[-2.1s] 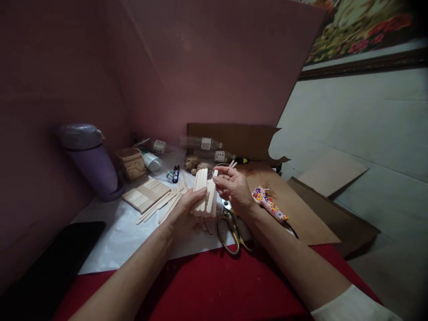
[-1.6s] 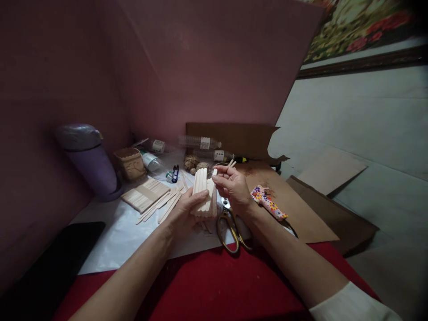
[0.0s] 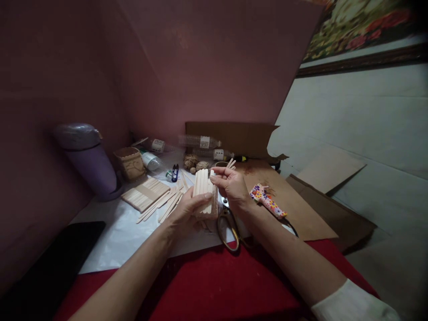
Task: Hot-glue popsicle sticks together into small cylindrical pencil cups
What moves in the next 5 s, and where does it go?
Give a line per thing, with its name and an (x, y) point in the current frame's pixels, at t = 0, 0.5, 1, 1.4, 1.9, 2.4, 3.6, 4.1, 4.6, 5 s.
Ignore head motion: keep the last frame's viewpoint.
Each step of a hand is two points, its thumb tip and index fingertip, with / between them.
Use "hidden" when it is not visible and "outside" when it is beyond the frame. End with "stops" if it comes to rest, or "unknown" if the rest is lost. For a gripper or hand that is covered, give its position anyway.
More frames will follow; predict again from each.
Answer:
popsicle-stick cylindrical cup: (204, 193) (204, 193) (189, 184) (188, 184) (188, 185) (191, 183) (188, 183) stops
wooden popsicle stick: (210, 191) (209, 192) (191, 182) (190, 182) (191, 182) (195, 181) (190, 181) stops
left hand: (216, 194)/(212, 180) (215, 193)/(211, 182) (198, 181)/(196, 177) (197, 181)/(193, 177) (197, 182)/(195, 174) (200, 182)/(196, 175) (193, 178)/(196, 177) stops
right hand: (208, 177)/(211, 170) (206, 176)/(209, 171) (205, 192)/(197, 192) (199, 197)/(195, 192) (200, 198)/(195, 195) (205, 192)/(197, 186) (200, 197)/(189, 188) (197, 200)/(194, 191) stops

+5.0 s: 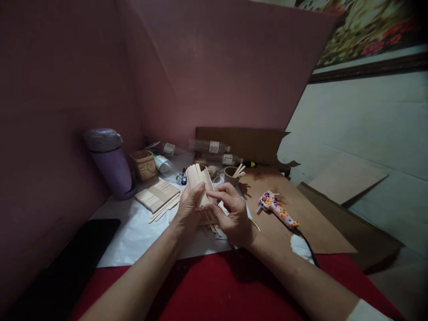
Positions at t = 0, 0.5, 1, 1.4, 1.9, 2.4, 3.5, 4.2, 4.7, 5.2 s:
popsicle-stick cylindrical cup: (199, 187) (199, 186) (177, 176) (179, 177) (176, 176) (195, 183) (203, 187) stops
wooden popsicle stick: hidden hidden hidden hidden (204, 200) (223, 187) (210, 188) (210, 189) (211, 188) hidden
left hand: (205, 182)/(207, 180) (206, 182)/(207, 179) (180, 170)/(180, 170) (182, 171)/(182, 170) (178, 169)/(180, 170) (198, 180)/(199, 179) (211, 182)/(207, 179) (212, 184)/(208, 179) (209, 183)/(210, 180) (201, 181)/(207, 181)
right hand: (209, 204)/(204, 195) (207, 203)/(204, 194) (206, 213)/(206, 216) (203, 223)/(202, 224) (209, 208)/(205, 207) (220, 184)/(221, 187) (214, 197)/(204, 189) (214, 198)/(203, 191) (216, 198)/(203, 190) (254, 178)/(251, 179)

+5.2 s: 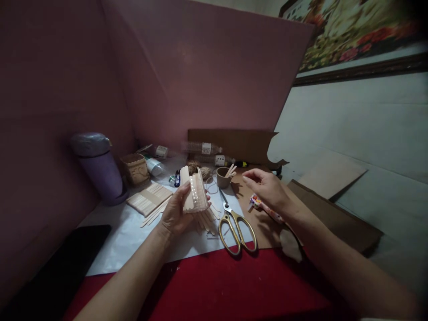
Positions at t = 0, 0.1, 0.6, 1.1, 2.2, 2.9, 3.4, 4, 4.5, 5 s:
popsicle-stick cylindrical cup: (194, 190) (194, 190) (196, 192) (198, 195) (200, 197) stops
floral hot glue gun: (265, 207) (267, 205) (264, 200) (273, 193) (228, 213) (226, 213) (227, 211) (228, 208) (229, 205) (230, 202)
left hand: (192, 183)/(198, 183) (193, 183)/(198, 183) (194, 183)/(202, 186) (195, 185)/(206, 190) (200, 186)/(212, 195) (201, 186)/(213, 194) (201, 186)/(212, 195) (201, 187)/(213, 200) (203, 187)/(214, 197) (204, 188)/(214, 202)
right hand: (243, 178)/(241, 179) (255, 188)/(257, 193) (265, 198)/(261, 202) (265, 205)/(274, 216) (224, 227)/(237, 241) (223, 227)/(233, 240) (223, 225)/(232, 234) (223, 221)/(234, 232) (226, 217)/(240, 235) (226, 212)/(238, 226)

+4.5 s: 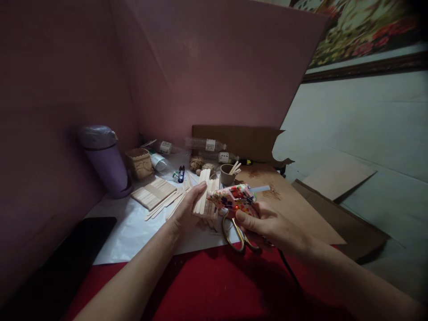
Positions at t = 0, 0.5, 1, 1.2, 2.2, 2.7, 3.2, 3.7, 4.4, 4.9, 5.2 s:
popsicle-stick cylindrical cup: (206, 193) (206, 194) (207, 196) (208, 196) (209, 197) (209, 198) (211, 201) (195, 186) (186, 180) (187, 181) (190, 184)
floral hot glue gun: (236, 200) (237, 197) (239, 194) (240, 192) (242, 189) (246, 185) (255, 179) (266, 195) (271, 200) stops
left hand: (208, 182)/(219, 192) (208, 184)/(219, 197) (209, 183)/(223, 195) (210, 183)/(222, 196) (209, 185)/(222, 196) (210, 184)/(220, 194) (209, 186)/(223, 196) (191, 173)/(205, 178) (177, 169)/(191, 170) (179, 170)/(193, 172) (184, 171)/(195, 175)
right hand: (232, 212)/(245, 230) (233, 206)/(244, 221) (234, 204)/(246, 220) (235, 202)/(245, 213) (236, 198)/(248, 216) (240, 194)/(248, 214) (247, 188)/(252, 209) (264, 195)/(266, 197) (217, 199)/(212, 199) (213, 195)/(212, 198) (212, 183)/(216, 181)

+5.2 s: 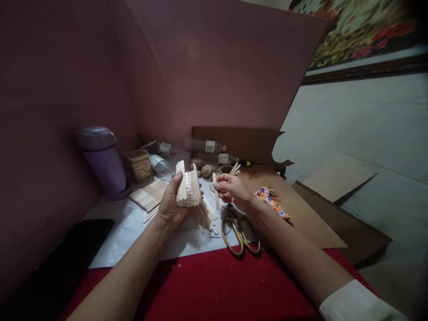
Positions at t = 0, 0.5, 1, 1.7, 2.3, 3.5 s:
popsicle-stick cylindrical cup: (189, 185) (206, 197) (208, 199) (210, 198) (211, 199) (198, 189)
wooden popsicle stick: (216, 192) (217, 191) (216, 195) (218, 197) (218, 197) (202, 186)
left hand: (183, 173)/(194, 177) (208, 186)/(216, 191) (211, 189)/(219, 193) (218, 195)/(219, 189) (220, 197)/(219, 188) (207, 187)/(204, 183)
right hand: (211, 185)/(216, 182) (219, 178)/(222, 170) (219, 178)/(219, 176) (218, 178)/(220, 176) (218, 178)/(220, 176) (211, 195)/(202, 192)

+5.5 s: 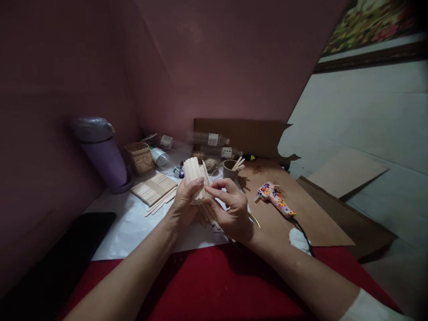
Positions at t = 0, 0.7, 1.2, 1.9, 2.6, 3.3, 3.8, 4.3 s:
popsicle-stick cylindrical cup: (197, 181) (185, 174) (185, 173) (184, 172) (210, 191) (207, 184) stops
small pile of loose popsicle sticks: (209, 215) (209, 215) (209, 215) (197, 216) hidden hidden (190, 216) hidden
right hand: (210, 196)/(202, 188) (234, 169)/(229, 174) (212, 204)/(213, 205) (199, 211)/(199, 211) (228, 176)/(227, 184) (225, 177)/(224, 184) (226, 175)/(225, 184) (221, 187)/(214, 181)

